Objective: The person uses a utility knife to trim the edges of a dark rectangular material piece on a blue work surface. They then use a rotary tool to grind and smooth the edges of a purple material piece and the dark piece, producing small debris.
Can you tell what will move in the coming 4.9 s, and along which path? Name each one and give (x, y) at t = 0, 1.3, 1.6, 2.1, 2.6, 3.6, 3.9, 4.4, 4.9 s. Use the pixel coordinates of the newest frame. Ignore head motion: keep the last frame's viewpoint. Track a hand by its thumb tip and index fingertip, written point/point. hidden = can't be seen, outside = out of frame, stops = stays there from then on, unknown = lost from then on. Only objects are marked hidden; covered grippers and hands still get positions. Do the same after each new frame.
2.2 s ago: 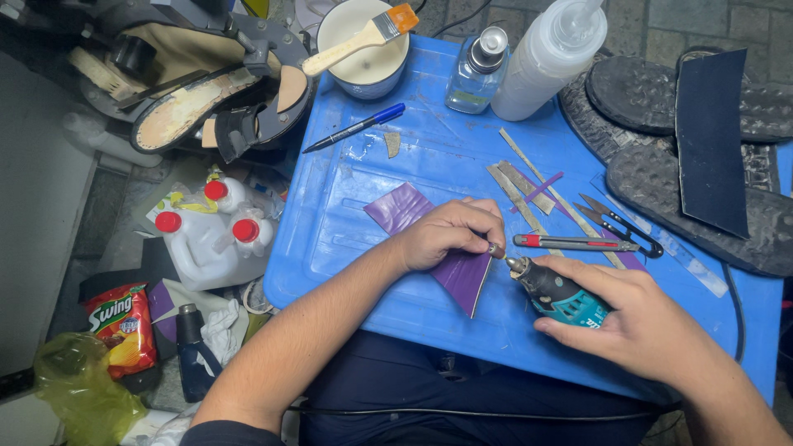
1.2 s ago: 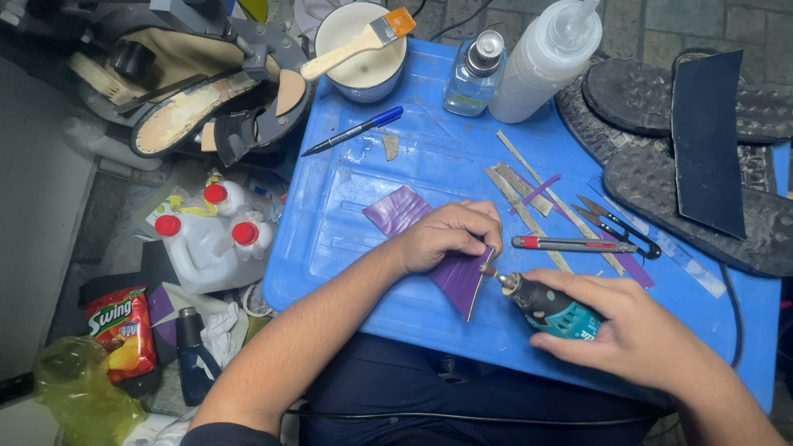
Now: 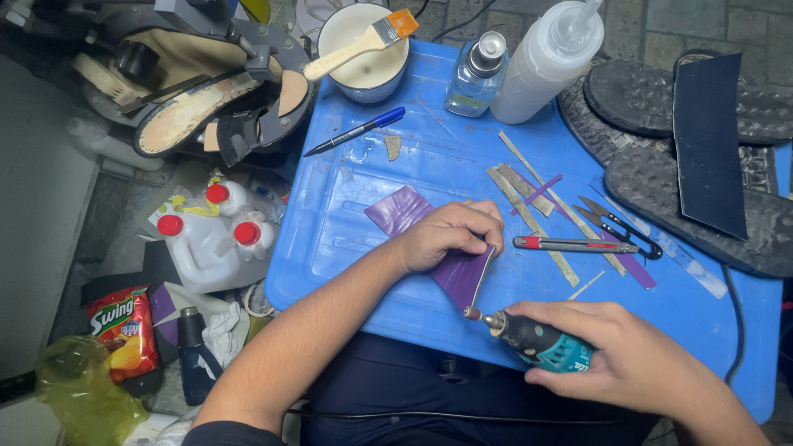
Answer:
purple material piece: (444, 268) (459, 269) (452, 278) (450, 282) (438, 272) stops
teal and black rotary tool: (558, 349) (616, 294) (612, 285) (600, 283) (582, 273) (571, 278) (573, 275) (555, 291) (554, 283)
left hand: (479, 253)/(491, 258) (500, 189)/(505, 198) (501, 217)/(513, 207) (503, 209)/(496, 220) (511, 206)/(513, 222) (510, 207)/(505, 224) stops
right hand: (535, 383)/(512, 317) (589, 320)/(597, 253) (582, 304)/(598, 237) (572, 308)/(582, 239) (551, 292)/(564, 227) (542, 296)/(550, 235) (542, 293)/(552, 230) (528, 314)/(531, 246) (527, 301)/(535, 237)

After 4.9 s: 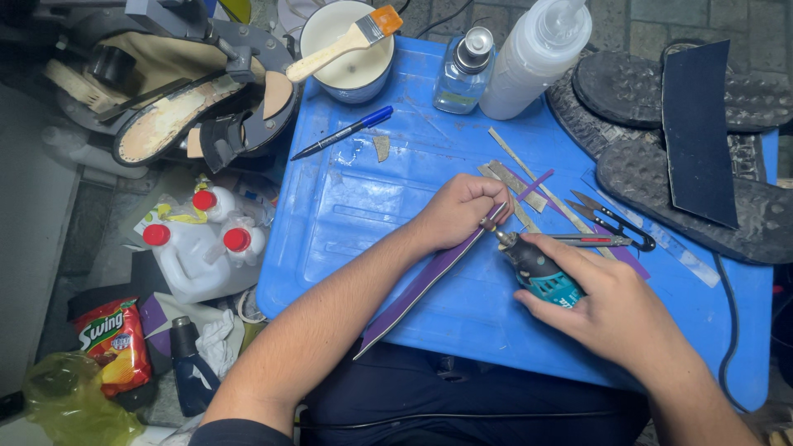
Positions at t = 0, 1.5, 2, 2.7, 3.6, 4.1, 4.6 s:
purple material piece: (429, 274) (432, 274) (431, 273) (436, 272) (456, 264) (461, 216) (465, 215)
teal and black rotary tool: (548, 281) (535, 296) (517, 314) (507, 322) (599, 279) (600, 291) (540, 278)
left hand: (495, 206)/(495, 220) (493, 202)/(495, 216) (492, 199)/(495, 213) (490, 191)/(494, 204) (477, 247)/(453, 191) (466, 188)/(478, 155) (476, 182)/(493, 175)
right hand: (522, 300)/(527, 237) (513, 317)/(513, 247) (497, 337)/(494, 270) (490, 343)/(480, 276) (576, 293)/(583, 234) (572, 305)/(586, 241) (510, 295)/(525, 224)

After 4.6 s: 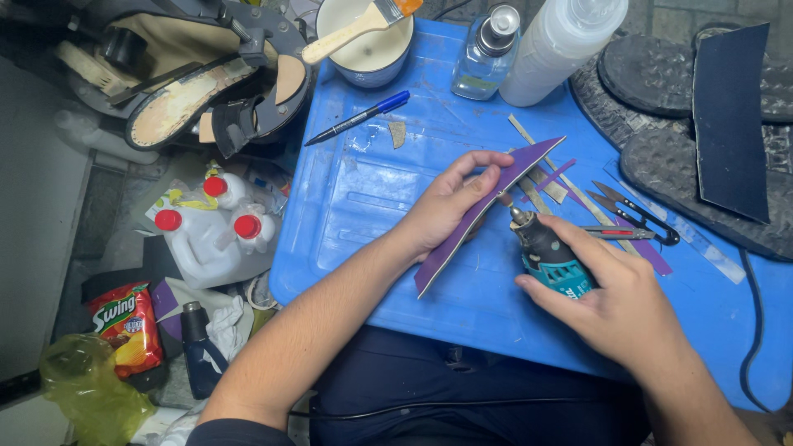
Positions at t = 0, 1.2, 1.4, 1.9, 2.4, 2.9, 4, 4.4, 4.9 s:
purple material piece: (480, 206) (479, 211) (479, 211) (479, 212) (479, 213) (476, 213) (481, 216) (473, 209) (442, 189)
teal and black rotary tool: (558, 270) (553, 271) (540, 291) (535, 308) (531, 316) (521, 334) (529, 338) (545, 352) (629, 295)
left hand: (493, 171)/(510, 165) (493, 173)/(511, 169) (495, 176)/(510, 169) (495, 175)/(513, 170) (495, 175)/(513, 169) (497, 173)/(514, 166) (501, 179)/(514, 167) (484, 173)/(486, 144) (463, 268)/(493, 239)
right hand: (525, 287)/(543, 215) (522, 291)/(537, 220) (511, 310)/(522, 240) (507, 329)/(511, 258) (505, 336)/(507, 264) (498, 356)/(494, 283) (509, 357)/(503, 285) (518, 376)/(514, 306) (607, 298)/(611, 240)

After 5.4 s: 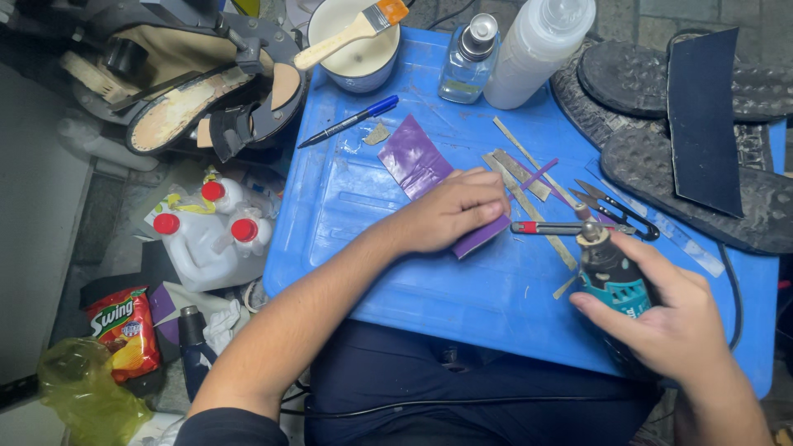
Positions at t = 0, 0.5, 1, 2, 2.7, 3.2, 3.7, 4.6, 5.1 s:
purple material piece: (434, 182) (434, 176) (436, 177) (440, 174) (432, 200) (440, 201) (453, 211) (465, 201) (402, 191)
teal and black rotary tool: (615, 294) (555, 264) (556, 265) (544, 296) (626, 263) (632, 264) (631, 264) (628, 263) (625, 248)
left hand: (499, 215)/(502, 220) (495, 186)/(510, 206) (495, 190)/(512, 207) (500, 186)/(510, 204) (445, 222)/(439, 176) (462, 156)/(498, 145) (454, 168)/(494, 186) (482, 214)/(490, 163) outside
right hand: (579, 303)/(604, 234) (526, 276)/(543, 212) (529, 275)/(544, 210) (518, 315)/(528, 248) (661, 247)/(605, 217) (674, 249)/(615, 207) (665, 246)/(614, 217) (662, 243)/(610, 217) (656, 223)/(612, 196)

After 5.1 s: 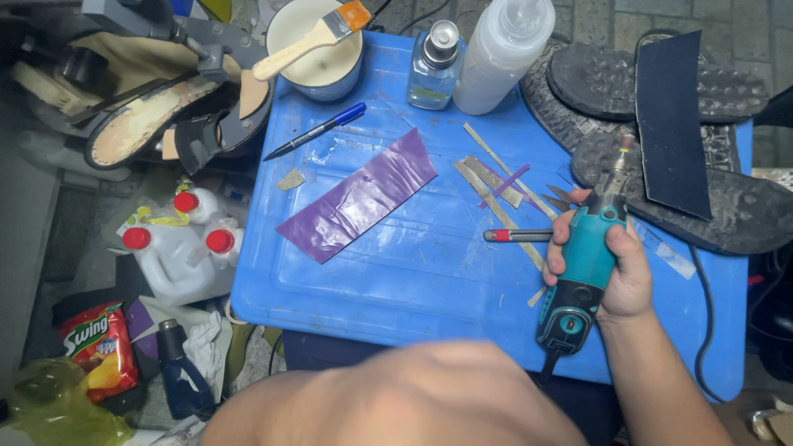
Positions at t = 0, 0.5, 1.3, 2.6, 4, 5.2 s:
teal and black rotary tool: (590, 251) (684, 274) (718, 286) (588, 271) (580, 246) (530, 263)
dark rectangular material piece: (672, 125) (672, 125) (686, 125) (448, 230) (445, 231) (439, 231)
left hand: outside outside (696, 143)/(672, 85) (499, 176)/(527, 155) (495, 173)/(523, 157) (486, 168)/(516, 152)
right hand: (617, 226)/(577, 199) (738, 261)/(688, 224) (771, 273)/(730, 235) (551, 283)/(580, 217) (541, 255)/(573, 191) (498, 276)/(522, 212)

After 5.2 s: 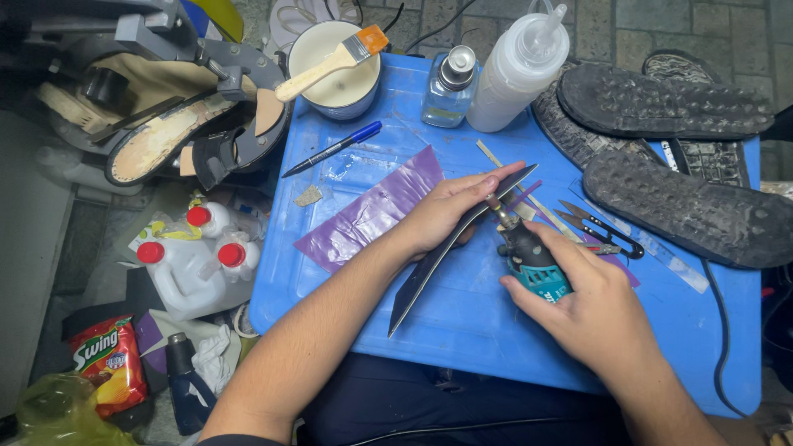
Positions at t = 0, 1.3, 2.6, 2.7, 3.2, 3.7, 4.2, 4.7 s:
teal and black rotary tool: (539, 273) (519, 294) (489, 329) (491, 329) (536, 325) (632, 293) (606, 311) (559, 302)
dark rectangular material piece: (449, 242) (448, 241) (451, 240) (450, 241) (461, 234) (502, 214) (509, 229) (504, 218)
left hand: (495, 181)/(522, 165) (494, 181)/(522, 173) (498, 185)/(523, 174) (497, 184)/(523, 172) (475, 195)/(495, 139) (499, 240)/(509, 198) (513, 217)/(528, 210) (510, 204)/(521, 196)
right hand: (508, 286)/(531, 224) (493, 307)/(502, 243) (468, 345)/(466, 279) (469, 342)/(469, 275) (507, 342)/(513, 276) (620, 280)/(617, 232) (571, 322)/(595, 256) (527, 313)/(551, 249)

